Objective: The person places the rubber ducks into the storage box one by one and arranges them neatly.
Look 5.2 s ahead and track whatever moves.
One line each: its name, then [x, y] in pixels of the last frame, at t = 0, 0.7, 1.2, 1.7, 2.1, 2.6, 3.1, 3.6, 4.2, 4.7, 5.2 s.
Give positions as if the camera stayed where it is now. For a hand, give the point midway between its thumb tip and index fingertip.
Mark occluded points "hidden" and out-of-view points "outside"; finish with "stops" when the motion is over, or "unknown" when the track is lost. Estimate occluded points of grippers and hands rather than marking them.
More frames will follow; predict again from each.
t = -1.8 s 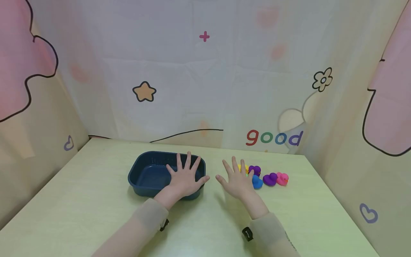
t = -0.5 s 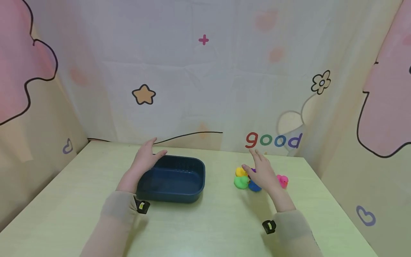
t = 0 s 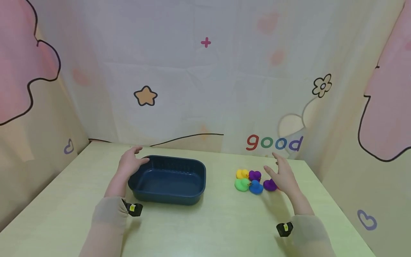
dark blue storage box: [167, 181] [167, 181] [167, 181] [168, 181] [172, 182] [181, 185] stops
pink rubber duck: [283, 184] [283, 184] [283, 184] [283, 184] [282, 184] [282, 184] [283, 184] [287, 176] [274, 168] [245, 155] [209, 153]
left hand: [152, 151] [146, 158] [146, 161] [147, 162] [151, 164] [157, 166] stops
right hand: [267, 157] [281, 165] [284, 172] [280, 177] [280, 179] [279, 178] [278, 178] [282, 171] [271, 163] [244, 152] [209, 151]

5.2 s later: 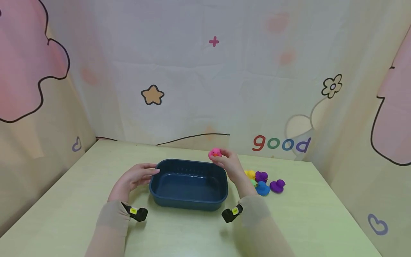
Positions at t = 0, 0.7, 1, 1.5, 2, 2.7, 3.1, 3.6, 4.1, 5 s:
pink rubber duck: [215, 153] [178, 166] [169, 171] [166, 174] [166, 178] stops
right hand: [215, 151] [180, 163] [172, 170] [169, 173] [171, 176] [194, 163] [228, 154] [268, 158] [274, 170] [275, 179]

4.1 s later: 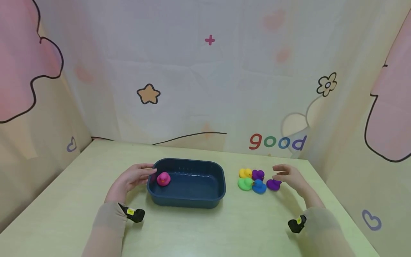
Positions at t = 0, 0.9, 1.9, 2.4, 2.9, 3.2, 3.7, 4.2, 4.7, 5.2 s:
purple rubber duck: [274, 185] [273, 184] [275, 173] [274, 177] [271, 184] stops
right hand: [270, 168] [272, 177] [275, 167] [274, 172] [269, 179] [271, 177] [279, 164] [277, 171] [272, 178] [268, 179]

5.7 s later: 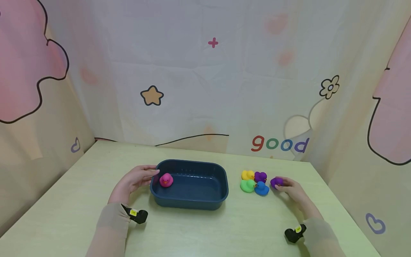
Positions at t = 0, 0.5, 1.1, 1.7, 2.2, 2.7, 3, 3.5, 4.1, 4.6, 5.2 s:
purple rubber duck: [277, 183] [279, 176] [272, 170] [239, 157] [208, 157] [192, 165] [186, 170] [182, 174] [181, 180] stops
right hand: [273, 178] [276, 172] [269, 167] [238, 155] [209, 155] [193, 163] [187, 167] [183, 173] [183, 177] [189, 176] [225, 159]

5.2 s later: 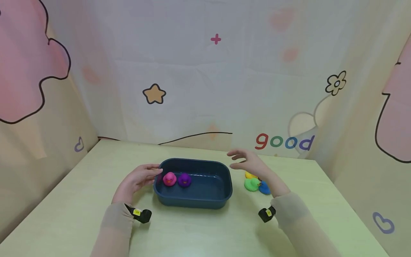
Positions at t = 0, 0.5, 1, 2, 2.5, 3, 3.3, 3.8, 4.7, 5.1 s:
purple rubber duck: [265, 176] [265, 176] [265, 176] [264, 175] [267, 173] [274, 166] [268, 161] [254, 156] [207, 163] [200, 171]
right hand: [229, 158] [259, 158] [265, 165] [263, 172] [265, 168] [270, 160] [265, 156] [252, 152] [205, 160] [199, 170]

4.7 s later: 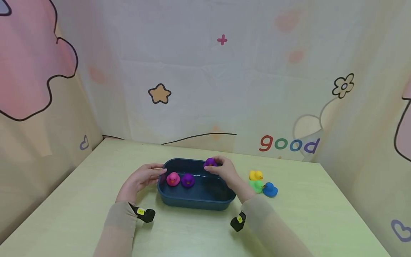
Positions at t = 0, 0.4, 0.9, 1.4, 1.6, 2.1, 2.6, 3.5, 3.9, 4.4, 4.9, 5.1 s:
purple rubber duck: [211, 163] [204, 172] [203, 177] [203, 179] stops
right hand: [209, 161] [203, 170] [203, 175] [204, 177] [204, 178] [212, 173] [241, 165] [267, 176] [266, 178] [264, 181] [267, 179] [269, 178]

